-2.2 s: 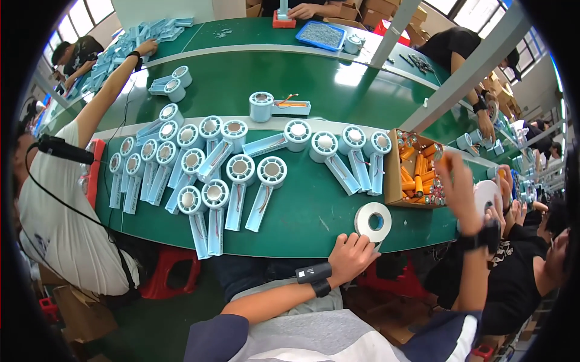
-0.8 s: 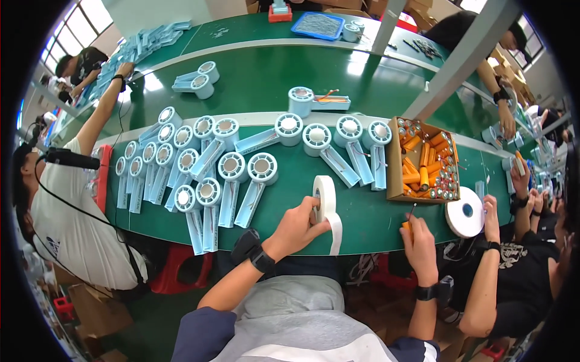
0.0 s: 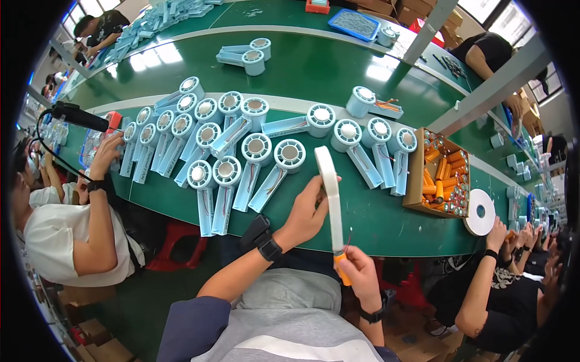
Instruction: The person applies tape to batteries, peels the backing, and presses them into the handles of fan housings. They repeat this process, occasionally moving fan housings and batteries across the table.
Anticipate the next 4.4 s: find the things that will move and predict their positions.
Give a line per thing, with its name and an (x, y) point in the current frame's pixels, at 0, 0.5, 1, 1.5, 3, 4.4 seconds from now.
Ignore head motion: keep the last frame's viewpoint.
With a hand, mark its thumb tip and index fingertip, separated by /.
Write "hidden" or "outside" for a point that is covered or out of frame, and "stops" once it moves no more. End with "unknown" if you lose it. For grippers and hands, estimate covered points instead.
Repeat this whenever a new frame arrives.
white tape roll: (326, 174) (326, 195) (342, 214) (318, 217) (296, 211) (361, 208)
orange battery: (343, 269) (386, 224) (379, 231) (352, 222) (335, 216) (428, 234)
left hand: (334, 207)/(339, 184) (318, 224)/(325, 198) (326, 235)/(338, 218) (312, 242)/(321, 225) (295, 236)/(299, 218) (324, 239)/(335, 208)
right hand: (342, 261)/(338, 247) (380, 218)/(387, 214) (374, 213)/(378, 211) (361, 198)/(359, 199) (351, 206)/(351, 204) (449, 228)/(435, 216)

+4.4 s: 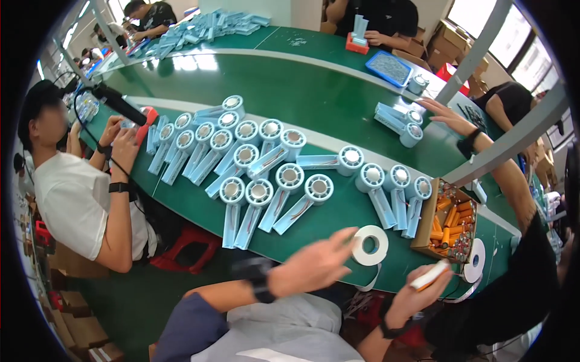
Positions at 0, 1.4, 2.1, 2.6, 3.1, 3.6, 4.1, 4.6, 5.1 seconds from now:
orange battery: (431, 276) (356, 234) (353, 227) (365, 230) (351, 259) hidden hidden hidden (326, 249)
light blue fan housing: (310, 197) (312, 219) (301, 232) (309, 236) (307, 243) (304, 238) (312, 247) (311, 247) (301, 240)
left hand: (338, 268)/(354, 242) (315, 244)/(317, 238) (303, 248)/(303, 240) (313, 237)/(309, 233) (309, 237)/(311, 229) (318, 239)/(318, 232) (317, 239)/(319, 230) (313, 237)/(317, 228) (305, 247)/(315, 233)
right hand: (451, 272)/(441, 261) (365, 238)/(373, 229) (359, 228)/(367, 220) (373, 233)/(381, 222) (347, 263)/(345, 250) (344, 255)/(328, 246) (344, 260)/(333, 249) (333, 249)/(328, 244) (340, 256)/(323, 246)

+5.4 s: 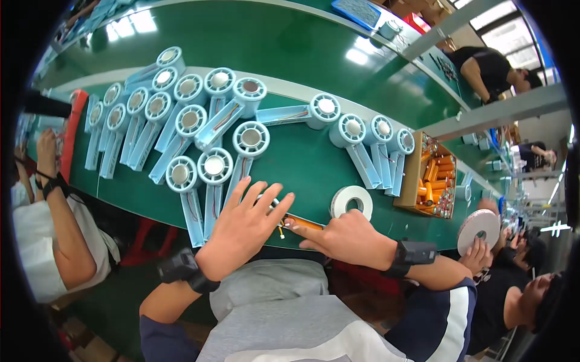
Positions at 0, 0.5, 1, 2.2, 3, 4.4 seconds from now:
white tape roll: (352, 205) (352, 205) (352, 205) (345, 204) (337, 203) (311, 207)
orange battery: (304, 225) (329, 148) (338, 129) (439, 104) stops
light blue fan housing: (283, 215) (273, 160) (258, 147) (364, 89) stops
orange battery: hidden hidden (429, 172) (364, 208) (385, 225) hidden
left hand: (267, 222)/(286, 197) (284, 166)/(300, 125) (282, 143)/(292, 113) (332, 247)/(323, 245) (317, 221)/(335, 207) (297, 231)/(306, 216)
right hand: (306, 242)/(291, 219) (421, 183)/(424, 180) (426, 173)/(428, 163) (358, 207)/(350, 202) (380, 224)/(389, 208) (353, 224)/(359, 214)

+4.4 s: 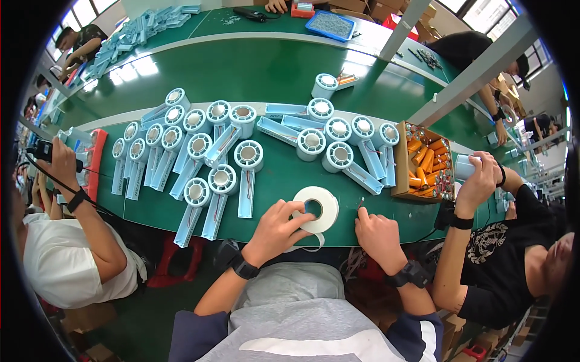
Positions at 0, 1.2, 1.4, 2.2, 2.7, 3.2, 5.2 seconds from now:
orange battery: hidden (382, 221) (383, 223) (381, 204) (381, 175) (392, 181) (386, 193)
light blue fan housing: (348, 165) (348, 165) (348, 165) (342, 166) (350, 173) (361, 190) (359, 174)
left hand: (305, 233)/(310, 216) (325, 235)/(333, 216) (328, 208)/(339, 192) (334, 171)/(336, 165) (346, 179)/(346, 173) (360, 182)/(360, 180) (363, 167)/(367, 164)
right hand: (359, 222)/(363, 213) (392, 210)/(395, 204) (393, 214)/(392, 209) (391, 194)/(388, 186) (397, 173)/(393, 165) (400, 179)/(402, 172) (380, 195)/(392, 183)

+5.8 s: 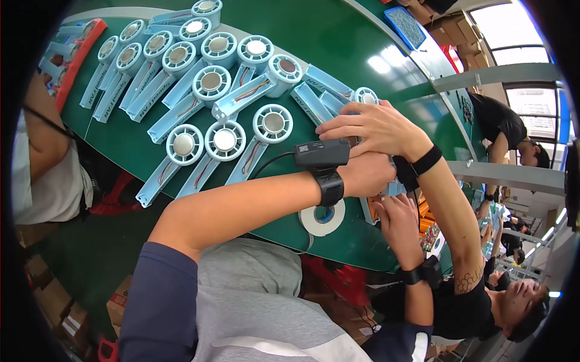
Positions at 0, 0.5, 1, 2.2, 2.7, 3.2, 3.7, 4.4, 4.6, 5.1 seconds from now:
white tape roll: (322, 214) (322, 214) (322, 214) (322, 214) (323, 213) (322, 220) (314, 194) (309, 220) (302, 222) (311, 211)
light blue fan housing: (368, 197) (371, 190) (382, 195) (404, 65) stops
orange battery: hidden hidden hidden (401, 319) (333, 208) (365, 223) (350, 237) (356, 235) (341, 227) (413, 220)
left hand: (376, 180)/(375, 176) (387, 169)/(382, 167) (374, 184)/(379, 167) (308, 241)/(291, 236) (254, 224)/(244, 223) (292, 200)/(319, 202) (286, 213)/(305, 207) (281, 229)/(302, 225) (279, 235)/(303, 232) (292, 241)/(307, 226)
right hand: (373, 202)/(376, 194) (372, 201)/(370, 192) (369, 212)/(366, 199) (401, 319)/(409, 323) (339, 195)/(329, 182) (361, 221)/(370, 209) (347, 241)/(353, 232) (351, 230)/(353, 210) (338, 218)/(341, 201) (430, 225)/(429, 216)

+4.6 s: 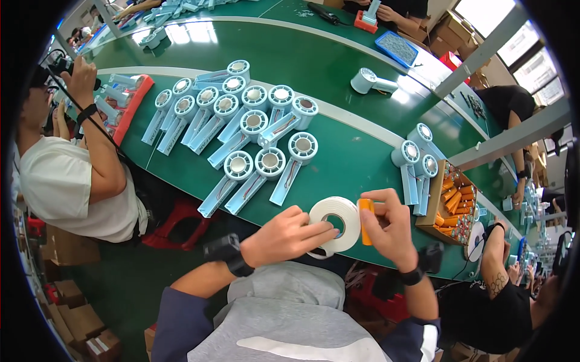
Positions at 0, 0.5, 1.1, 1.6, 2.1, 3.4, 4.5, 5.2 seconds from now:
white tape roll: (333, 224) (342, 218) stops
orange battery: (366, 222) (438, 213) (415, 265) (395, 233) (362, 231) (352, 218) (367, 223) (384, 222)
light blue fan housing: (425, 138) (425, 138) (429, 131) (355, 175) (336, 168) stops
left hand: (316, 241)/(335, 232) (329, 250)/(340, 232) (406, 134)/(417, 114) (335, 204)/(364, 171) (361, 240)/(380, 212) (349, 230)/(352, 205) (358, 233)/(365, 212) (347, 259)/(326, 199)
right hand: (362, 214)/(361, 199) (454, 213)/(452, 206) (425, 263)/(425, 252) (404, 224)/(391, 227) (370, 230)/(369, 219) (369, 222)/(373, 212) (380, 223)/(374, 211) (413, 227)/(405, 213)

